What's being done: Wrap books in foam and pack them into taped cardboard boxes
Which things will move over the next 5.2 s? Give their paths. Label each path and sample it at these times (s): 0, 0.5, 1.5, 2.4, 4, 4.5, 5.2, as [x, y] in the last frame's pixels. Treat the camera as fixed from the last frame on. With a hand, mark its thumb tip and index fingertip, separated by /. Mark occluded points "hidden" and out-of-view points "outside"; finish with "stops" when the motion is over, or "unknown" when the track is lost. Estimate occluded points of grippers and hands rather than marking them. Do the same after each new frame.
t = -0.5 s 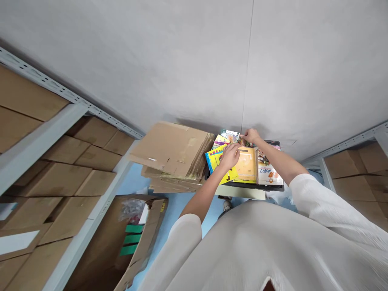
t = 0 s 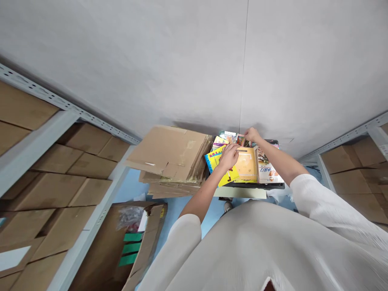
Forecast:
small pink book: [242, 141] [248, 142] [264, 145] [341, 234] [351, 236] [357, 243] [346, 234]
left hand: [236, 151]/[242, 147] [237, 152]/[242, 148] [253, 152]/[251, 150] [344, 240]/[336, 232] [354, 231]/[348, 231] [353, 236]/[350, 234] [344, 230]/[342, 230]

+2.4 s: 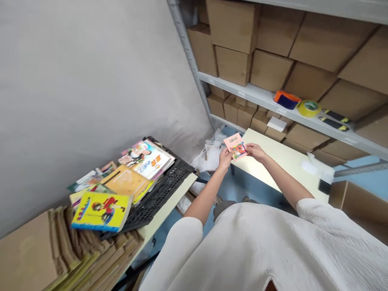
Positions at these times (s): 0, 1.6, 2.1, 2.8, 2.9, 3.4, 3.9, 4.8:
small pink book: [235, 146] [250, 139] [254, 138] [249, 140] [250, 141] [250, 144] [249, 139] [250, 136]
left hand: [235, 148]/[232, 148] [249, 135]/[248, 139] [250, 138]/[250, 139] [248, 140]/[247, 141] [248, 143]/[248, 142] [241, 157]/[246, 153] [240, 153]/[246, 149] [248, 157]/[252, 153]
right hand: [241, 148]/[244, 148] [254, 143]/[254, 143] [255, 142]/[256, 142] [251, 148]/[254, 148] [252, 149]/[254, 149] [250, 159]/[249, 154] [248, 157]/[250, 150] [323, 132]/[325, 128]

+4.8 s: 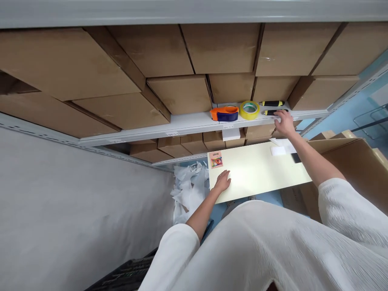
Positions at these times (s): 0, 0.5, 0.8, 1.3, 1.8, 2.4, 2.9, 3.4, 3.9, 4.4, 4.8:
black and yellow utility knife: [272, 112] [272, 113] [277, 122] [269, 158] [270, 160] [272, 163] stops
left hand: [229, 180]/[230, 172] [237, 179]/[237, 170] [239, 179]/[239, 171] [242, 188]/[242, 180] [244, 190]/[244, 182] [233, 187]/[232, 180] [211, 205]/[208, 197] [199, 211]/[196, 205] [203, 211]/[200, 208] [208, 212]/[205, 211] [207, 211]/[202, 210]
right hand: [274, 120]/[273, 115] [271, 114]/[271, 112] [274, 129]/[274, 125] [269, 164]/[269, 162] [268, 165]/[270, 163] [253, 164]/[252, 163] [224, 181]/[223, 179] [204, 194]/[202, 194] [206, 193]/[205, 194] [214, 203]/[213, 205] [206, 207]/[209, 208]

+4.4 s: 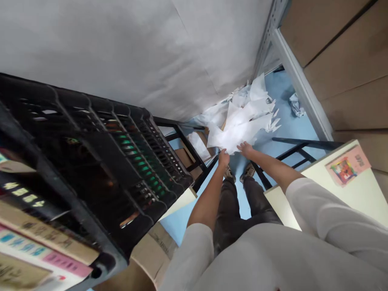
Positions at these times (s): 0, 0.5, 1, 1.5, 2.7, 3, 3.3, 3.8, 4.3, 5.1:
white foam sheet: [232, 135] [232, 136] [242, 134] [267, 156] [284, 195] [283, 184] [281, 184] [292, 193] [287, 189] [282, 181]
left hand: [228, 154]/[227, 149] [229, 152]/[228, 145] [235, 131]/[235, 132] [274, 147]/[280, 151] [284, 201]/[295, 190] [287, 181]/[293, 172] [289, 178]/[297, 174] [297, 192]/[306, 182] [292, 195]/[301, 180] [310, 177]/[314, 165]
right hand: [240, 156]/[238, 155] [234, 151]/[234, 153] [247, 136]/[248, 127] [275, 159]/[271, 154] [301, 210]/[303, 199] [305, 205]/[306, 195] [306, 207]/[304, 197] [323, 220]/[323, 211] [309, 210]/[319, 201] [323, 202]/[330, 194]

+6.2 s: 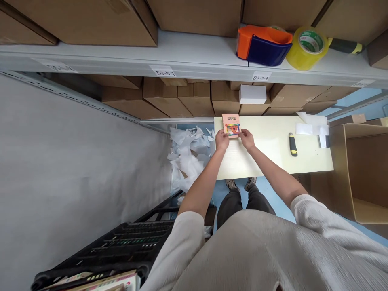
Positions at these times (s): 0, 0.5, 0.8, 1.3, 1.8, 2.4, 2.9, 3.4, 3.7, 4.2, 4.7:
small pink book: [232, 125] [264, 148] [262, 149] [262, 151] [262, 150] [262, 150] [262, 150] [267, 149] [270, 149] [260, 154] [262, 151]
white foam sheet: [240, 154] [240, 154] [240, 154] [241, 153] [241, 153] [242, 152] [242, 151] [247, 151] [250, 150] [245, 153] [247, 153]
left hand: [228, 133]/[228, 131] [256, 156]/[258, 147] [258, 160]/[260, 152] [257, 161]/[258, 152] [256, 161]/[257, 152] [257, 159]/[260, 152] [258, 162]/[260, 151] [264, 157]/[267, 149] [267, 148]/[270, 151] [249, 152]/[252, 153] [252, 154]/[253, 150]
right hand: [238, 132]/[239, 130] [269, 152]/[269, 151] [267, 155]/[266, 154] [270, 155]/[273, 152] [265, 155]/[263, 153] [266, 155]/[264, 150] [263, 160]/[265, 148] [269, 151]/[270, 146] [269, 151]/[270, 146] [265, 154]/[263, 150] [267, 154]/[265, 148]

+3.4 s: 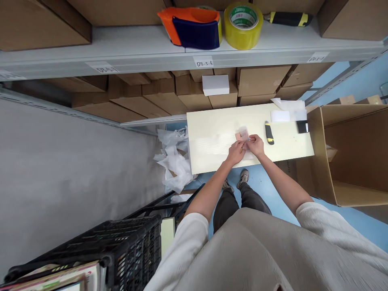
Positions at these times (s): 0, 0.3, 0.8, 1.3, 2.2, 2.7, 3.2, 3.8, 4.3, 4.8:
small pink book: [242, 140] [243, 139] [235, 146] [238, 143] [251, 138] stops
black and yellow utility knife: [269, 133] [269, 133] [269, 133] [269, 133] [268, 130] [251, 132] [237, 139] [235, 137] [230, 138] [231, 138]
white foam sheet: [229, 145] [230, 144] [227, 147] [229, 147] [237, 143] stops
left hand: [243, 149]/[246, 141] [244, 139]/[248, 143] [227, 145]/[230, 146] [230, 147]/[231, 143] [243, 146]/[247, 141] [227, 149]/[231, 144] [222, 149]/[227, 145] [222, 148]/[227, 143] [227, 146]/[230, 135] [226, 146]/[231, 134]
right hand: [247, 142]/[248, 138] [245, 142]/[247, 137] [244, 146]/[242, 142] [246, 145]/[245, 140] [266, 136]/[270, 129] [249, 137]/[249, 138] [239, 142]/[241, 145] [239, 141]/[239, 144] [234, 144]/[236, 143] [235, 144]/[237, 143]

